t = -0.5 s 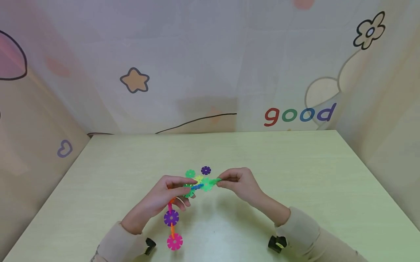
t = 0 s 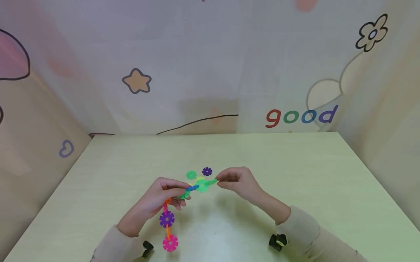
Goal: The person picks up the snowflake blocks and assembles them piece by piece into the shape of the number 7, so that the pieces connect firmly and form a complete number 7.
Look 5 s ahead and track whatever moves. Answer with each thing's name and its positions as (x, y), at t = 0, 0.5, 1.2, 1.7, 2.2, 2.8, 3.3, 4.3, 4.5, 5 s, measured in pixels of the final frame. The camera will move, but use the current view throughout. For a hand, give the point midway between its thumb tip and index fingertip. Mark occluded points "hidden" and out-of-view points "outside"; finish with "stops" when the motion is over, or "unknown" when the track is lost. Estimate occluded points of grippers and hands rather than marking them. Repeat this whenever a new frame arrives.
purple snowflake block: (207, 172) (207, 172) (207, 172) (211, 171) (214, 172) (222, 175) stops
left hand: (193, 185) (186, 185) (187, 185) (187, 186) (190, 187) (191, 186) (194, 187) (195, 190) (196, 189) (200, 192)
right hand: (218, 178) (215, 170) (211, 166) (213, 169) (216, 169) (223, 170) (224, 172) (221, 175) (222, 173) (223, 172)

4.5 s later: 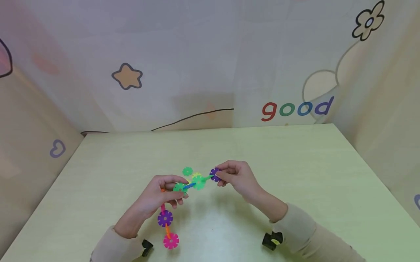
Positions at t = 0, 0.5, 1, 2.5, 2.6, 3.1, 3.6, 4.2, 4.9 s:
multicolored snowflake block chain: (173, 189) (180, 196) (178, 197) (151, 202) (150, 201) (153, 202) (156, 203) (161, 204) (164, 204)
purple snowflake block: (216, 174) (217, 174) (214, 178) (179, 168) (177, 167) (181, 169) (189, 175) (195, 179) (200, 185)
yellow snowflake block: (197, 175) (197, 175) (197, 175) (197, 175) (197, 175) (196, 178) (203, 178) (209, 173) (211, 181)
left hand: (191, 186) (195, 189) (198, 188) (174, 179) (173, 179) (176, 179) (181, 184) (186, 185) (190, 188)
right hand: (218, 170) (219, 168) (215, 173) (201, 170) (200, 172) (200, 175) (207, 174) (214, 172) (215, 179)

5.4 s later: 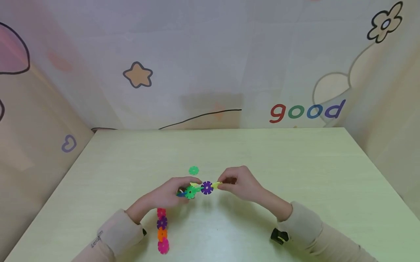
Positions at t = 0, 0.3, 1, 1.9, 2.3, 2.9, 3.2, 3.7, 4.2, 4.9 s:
multicolored snowflake block chain: (172, 200) (173, 202) (170, 202) (167, 200) (163, 201) (162, 202) (162, 203) (162, 203) (164, 202) (165, 199)
purple snowflake block: (207, 188) (206, 189) (203, 193) (199, 190) (195, 190) (194, 191) (194, 192) (194, 192) (196, 191) (197, 187)
yellow snowflake block: (217, 185) (215, 187) (213, 190) (209, 187) (205, 189) (204, 190) (204, 190) (204, 190) (205, 189) (207, 185)
green snowflake block: (194, 170) (194, 170) (194, 170) (194, 170) (194, 170) (194, 170) (194, 170) (197, 169) (208, 169) (218, 177)
right hand: (219, 183) (218, 185) (216, 188) (212, 184) (211, 172) (197, 164) (194, 166) (200, 165) (210, 166) (220, 173)

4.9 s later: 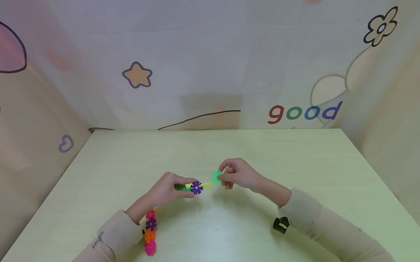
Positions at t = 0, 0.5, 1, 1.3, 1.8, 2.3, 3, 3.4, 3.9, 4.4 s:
multicolored snowflake block chain: (165, 199) (167, 199) (167, 199) (167, 199) (168, 199) (154, 201) (140, 197) (139, 197) (141, 198) (148, 198)
purple snowflake block: (196, 188) (198, 186) (198, 186) (199, 186) (199, 185) (183, 176) (168, 166) (168, 166) (171, 168) (182, 174)
yellow snowflake block: (206, 185) (208, 183) (208, 183) (208, 183) (208, 181) (192, 173) (175, 160) (175, 160) (178, 163) (189, 170)
green snowflake block: (218, 178) (218, 180) (218, 180) (218, 180) (217, 180) (201, 170) (182, 156) (181, 157) (185, 158) (196, 167)
yellow snowflake block: (188, 185) (188, 185) (188, 185) (188, 185) (188, 185) (188, 185) (188, 185) (188, 185) (195, 185) (208, 180)
left hand: (199, 186) (201, 184) (202, 184) (202, 184) (203, 183) (188, 175) (173, 165) (173, 165) (176, 167) (185, 172)
right hand: (219, 173) (219, 175) (218, 175) (218, 176) (217, 175) (216, 174) (200, 175) (194, 179) (201, 180) (212, 177)

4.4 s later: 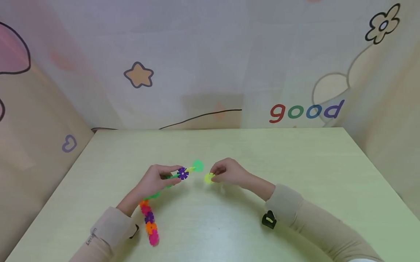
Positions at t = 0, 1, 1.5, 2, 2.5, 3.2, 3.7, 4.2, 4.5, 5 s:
multicolored snowflake block chain: (150, 197) (161, 200) (163, 202) (175, 201) (178, 201) (175, 202) (176, 200) (179, 196) (189, 182) (207, 170)
purple snowflake block: (183, 173) (192, 183) (195, 185) (202, 188) (203, 187) (205, 186) (212, 185) (218, 187) (226, 188) (234, 194)
yellow snowflake block: (190, 170) (201, 180) (204, 182) (209, 184) (208, 184) (213, 184) (220, 182) (226, 184) (234, 188) (241, 199)
green snowflake block: (198, 166) (209, 178) (212, 180) (217, 181) (216, 183) (221, 181) (228, 180) (234, 183) (243, 190) (248, 204)
yellow snowflake block: (209, 178) (222, 176) (223, 178) (227, 178) (227, 180) (230, 179) (236, 177) (243, 180) (252, 190) (257, 214)
left hand: (187, 171) (196, 180) (199, 182) (211, 183) (219, 183) (210, 179) (179, 185) (181, 191) (189, 173) (204, 147)
right hand: (213, 176) (225, 174) (225, 176) (228, 176) (228, 178) (231, 177) (238, 176) (244, 179) (251, 188) (249, 201)

